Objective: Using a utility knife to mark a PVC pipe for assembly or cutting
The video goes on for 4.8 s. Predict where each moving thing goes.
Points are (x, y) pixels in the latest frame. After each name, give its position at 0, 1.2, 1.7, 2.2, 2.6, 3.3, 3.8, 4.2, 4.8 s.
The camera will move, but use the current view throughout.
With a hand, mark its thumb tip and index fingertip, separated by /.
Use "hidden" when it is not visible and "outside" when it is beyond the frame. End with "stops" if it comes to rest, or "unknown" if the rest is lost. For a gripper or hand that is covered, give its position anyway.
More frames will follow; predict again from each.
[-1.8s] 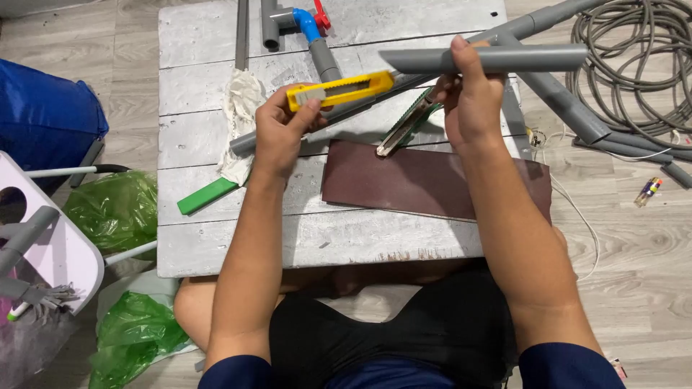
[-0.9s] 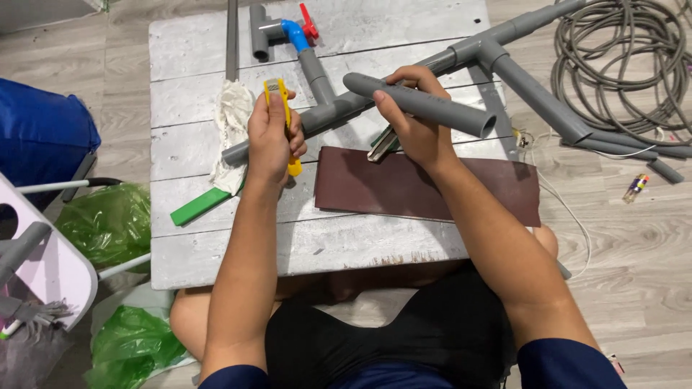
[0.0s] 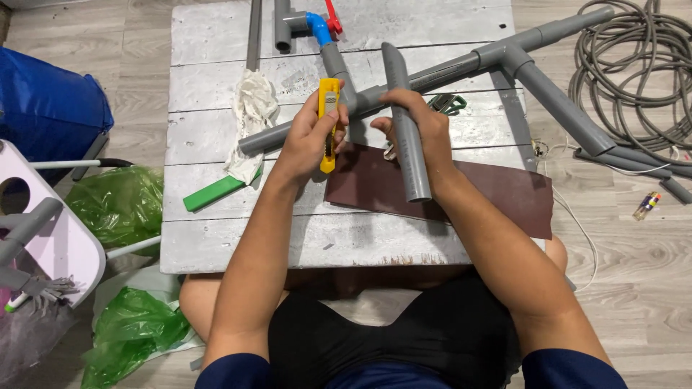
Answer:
yellow utility knife: (329, 123) (339, 123) (345, 123) (350, 124) stops
short gray PVC pipe with angled end: (405, 124) (423, 94) (379, 114) (402, 147) (406, 154) (403, 156) (400, 157) (412, 144) (412, 156)
left hand: (334, 108)/(342, 83) (354, 138)/(352, 110) (345, 138)/(354, 118) stops
right hand: (370, 120)/(381, 97) (415, 128)/(413, 66) (362, 145)/(395, 82) (361, 159)/(376, 172) (366, 167)/(389, 180) (363, 175)/(384, 185) (361, 173)/(383, 184) (372, 164)/(395, 176) (375, 179)/(395, 185)

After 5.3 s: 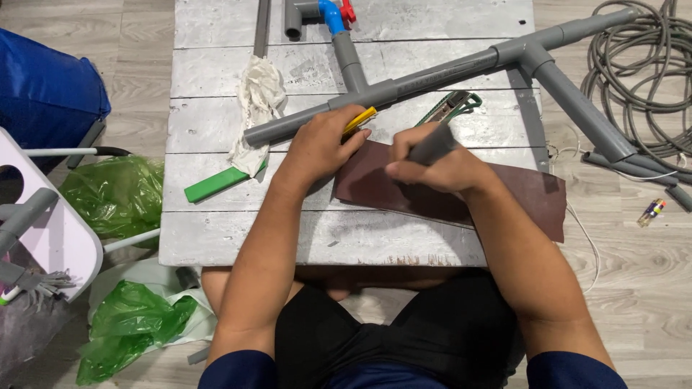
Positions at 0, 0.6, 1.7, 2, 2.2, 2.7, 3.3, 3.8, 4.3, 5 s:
yellow utility knife: (359, 120) (349, 107) (299, 92) (296, 90) (300, 89) (299, 83) (309, 79) (304, 79) (300, 78) (303, 73)
short gray PVC pipe with angled end: (431, 146) (421, 149) (411, 159) (427, 146) (406, 153) (408, 149) stops
left hand: (361, 131)/(363, 114) (363, 113)/(359, 106) (267, 70)/(295, 66) (281, 73)/(292, 60) (296, 79)/(293, 51) (298, 79)/(299, 57) (310, 80)/(316, 52) (306, 75)/(318, 67) (295, 70)/(313, 69) (303, 80)/(304, 47)
right hand: (386, 170)/(408, 179) (384, 178)/(403, 182) (370, 184)/(390, 185) (382, 167)/(403, 172) (369, 178)/(387, 179) (372, 175)/(391, 177) stops

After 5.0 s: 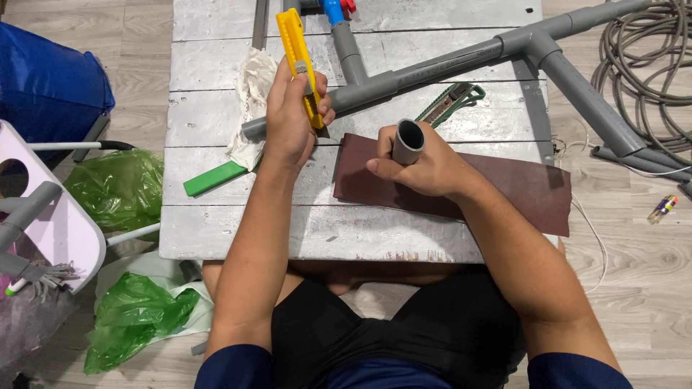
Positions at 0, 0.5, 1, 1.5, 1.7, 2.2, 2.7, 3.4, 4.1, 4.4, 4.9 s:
yellow utility knife: (303, 70) (317, 72) (310, 76) (306, 70) (304, 71) (309, 72) (309, 79) (310, 76) (311, 74) (317, 84) (305, 84)
left hand: (302, 77)/(303, 43) (318, 84)/(320, 47) (312, 74)/(319, 44) (310, 73)/(313, 46) (308, 73)/(306, 42) (293, 66)/(317, 46) (311, 77)/(318, 53) (309, 76)/(325, 67) (309, 74)/(308, 45) (316, 82)/(322, 60) (297, 70)/(306, 61)

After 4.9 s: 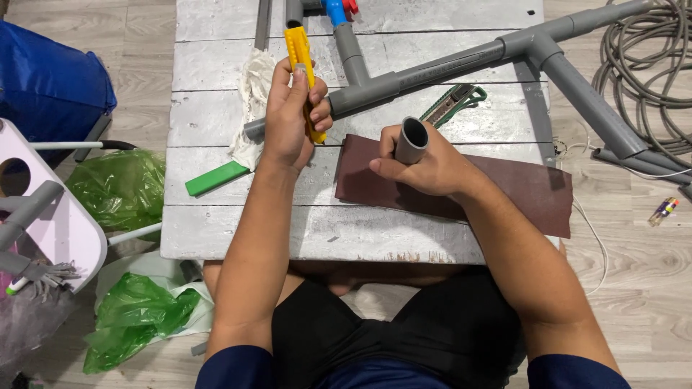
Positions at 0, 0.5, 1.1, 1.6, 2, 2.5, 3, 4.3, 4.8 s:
yellow utility knife: (306, 84) (313, 86) (303, 89) (303, 88) (308, 87) (313, 88) (312, 91) (315, 93) (320, 90)
left hand: (298, 70)/(307, 61) (303, 71)/(316, 58) (295, 74)/(304, 50) (279, 68)/(302, 53) (299, 76)/(307, 49) (309, 79)/(315, 50) (301, 76)/(316, 57) (288, 68)/(327, 57) (317, 88)/(326, 52)

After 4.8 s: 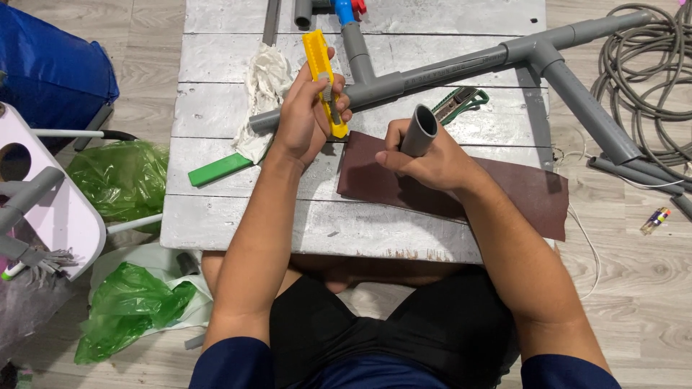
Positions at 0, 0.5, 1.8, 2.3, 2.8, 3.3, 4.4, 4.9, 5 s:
yellow utility knife: (327, 84) (323, 86) (331, 86) (324, 81) (324, 79) (319, 78) (328, 84) (340, 94) (343, 94)
left hand: (324, 82)/(334, 46) (304, 61)/(336, 51) (331, 79)/(341, 49) (322, 69)/(331, 42) (320, 75)/(329, 47) (316, 66)/(321, 42) (327, 68)/(341, 52) (340, 84)/(352, 60) (343, 85)/(355, 61)
right hand: (378, 162)/(397, 164) (379, 162)/(396, 164) (379, 163)/(397, 164) (380, 163)/(398, 164) (380, 162)/(398, 164) (381, 163)/(398, 166) (381, 164)/(399, 166) (386, 173)/(408, 173) (388, 170)/(408, 171)

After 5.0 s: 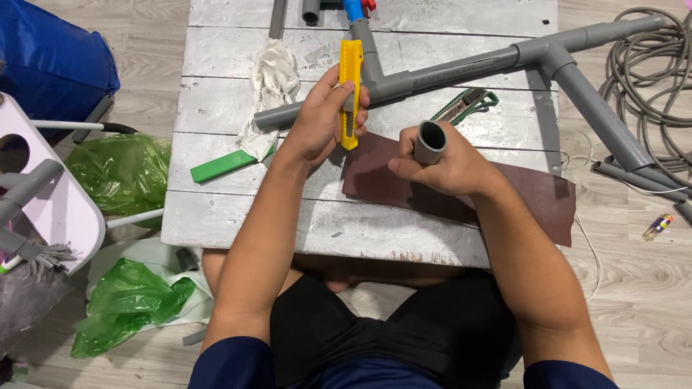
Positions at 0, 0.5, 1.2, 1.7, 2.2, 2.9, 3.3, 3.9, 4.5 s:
yellow utility knife: (349, 94) (351, 94) (352, 95) (354, 97) (350, 95) (341, 90) (347, 94) (338, 86) (323, 84)
short gray PVC pipe with angled end: (429, 145) (435, 144) (433, 145) (436, 141) (444, 140) (460, 114) (459, 116) (454, 121) (447, 121)
green utility knife: (461, 109) (461, 109) (461, 109) (461, 109) (461, 109) (453, 119) (455, 126) stops
left hand: (350, 85)/(362, 61) (351, 82)/(363, 60) (353, 94)/(367, 63) (355, 93)/(369, 68) (352, 83)/(366, 68) (339, 71)/(360, 60) (347, 78)/(359, 65) (340, 74)/(353, 56) (316, 57)/(338, 60)
right hand: (394, 172)/(414, 173) (395, 175)/(415, 173) (396, 176)/(415, 175) (397, 172)/(417, 170) (405, 171)/(423, 167) (419, 127)/(435, 132) (417, 128)/(432, 134) (413, 134)/(429, 140) (405, 140)/(421, 144)

